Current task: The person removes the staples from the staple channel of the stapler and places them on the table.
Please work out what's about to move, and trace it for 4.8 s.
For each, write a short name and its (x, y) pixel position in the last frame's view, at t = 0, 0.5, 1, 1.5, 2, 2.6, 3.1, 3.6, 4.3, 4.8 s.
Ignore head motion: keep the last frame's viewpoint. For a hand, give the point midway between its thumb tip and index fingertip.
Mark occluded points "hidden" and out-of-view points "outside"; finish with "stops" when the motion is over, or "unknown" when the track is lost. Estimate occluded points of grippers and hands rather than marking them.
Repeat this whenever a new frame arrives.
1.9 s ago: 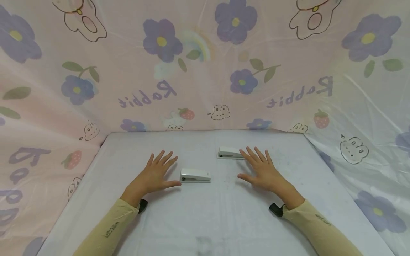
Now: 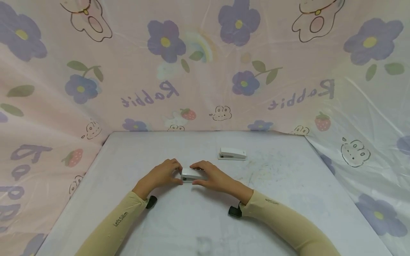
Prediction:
white stapler: (193, 175) (193, 175) (193, 174) (194, 174) (198, 175) (204, 176) stops
right hand: (193, 176) (190, 176) (191, 175) (195, 171) (205, 169) (217, 169) (224, 171) (229, 175) (226, 175) (213, 176)

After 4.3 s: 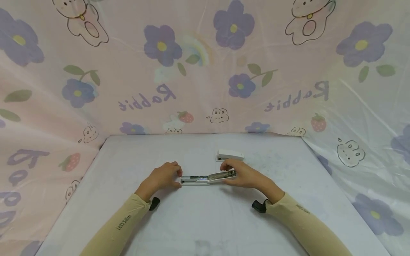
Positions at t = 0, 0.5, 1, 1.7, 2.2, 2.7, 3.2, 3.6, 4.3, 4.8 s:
right hand: (223, 177) (211, 178) (195, 183) (192, 184) (193, 184) (192, 182) (191, 180) (190, 179) stops

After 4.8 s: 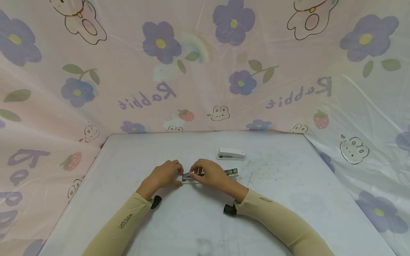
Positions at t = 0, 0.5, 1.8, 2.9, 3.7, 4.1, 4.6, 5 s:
white stapler: (201, 176) (205, 176) (202, 178) (201, 178) (210, 177) stops
strip of silver staples: (188, 174) (194, 179) (199, 187) stops
left hand: (183, 183) (182, 182) (183, 183) (182, 183) (192, 168) (200, 162) (209, 158) (215, 158)
right hand: (192, 175) (198, 179) (202, 188) (205, 189) (216, 172) (224, 160) (229, 154) (228, 151)

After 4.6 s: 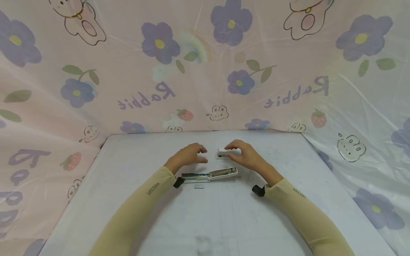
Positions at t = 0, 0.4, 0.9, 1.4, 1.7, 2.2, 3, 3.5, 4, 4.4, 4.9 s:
white stapler: (227, 153) (227, 153) (227, 152) (227, 152) (227, 152) (228, 150) (231, 150) (234, 151) (236, 151) (238, 152) (243, 152)
left hand: (208, 157) (214, 157) (217, 156) stops
right hand: (228, 153) (226, 150) (225, 152) (226, 152) (226, 152) (227, 150) (234, 145) (241, 144) (245, 143) (248, 143) (258, 144)

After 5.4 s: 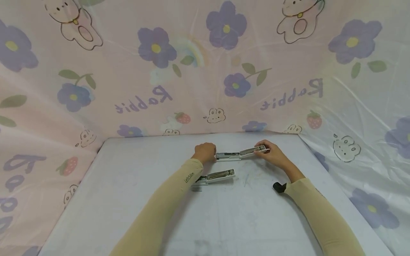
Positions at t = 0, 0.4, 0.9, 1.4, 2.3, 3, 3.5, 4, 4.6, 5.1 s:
strip of silver staples: (220, 154) (220, 154) (220, 154) (220, 154) (220, 154) (220, 155) (220, 155) (221, 153) (226, 157) (227, 162)
right hand: (257, 150) (254, 143) (233, 155) (228, 158) (228, 157) (227, 155) (225, 155) (226, 154) (231, 157) (233, 162)

